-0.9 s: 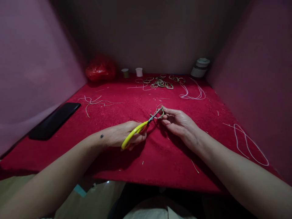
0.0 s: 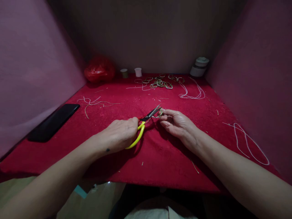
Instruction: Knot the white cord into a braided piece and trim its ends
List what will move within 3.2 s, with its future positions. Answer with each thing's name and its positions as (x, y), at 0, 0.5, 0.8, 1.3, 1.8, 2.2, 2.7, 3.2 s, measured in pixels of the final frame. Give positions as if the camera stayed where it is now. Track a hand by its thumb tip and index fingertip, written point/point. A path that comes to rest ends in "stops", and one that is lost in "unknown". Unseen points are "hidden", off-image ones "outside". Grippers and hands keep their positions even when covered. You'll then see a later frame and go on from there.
yellow-handled scissors: (143, 122) (144, 122) (145, 121) (144, 121) (144, 122) (144, 123) (143, 122) (133, 112)
left hand: (138, 131)/(135, 130) (140, 129)/(136, 128) (141, 129)/(136, 127) (141, 128)/(134, 126) (141, 129)/(134, 127) (141, 128)/(134, 127) (140, 127)/(134, 126) (130, 122)/(127, 121)

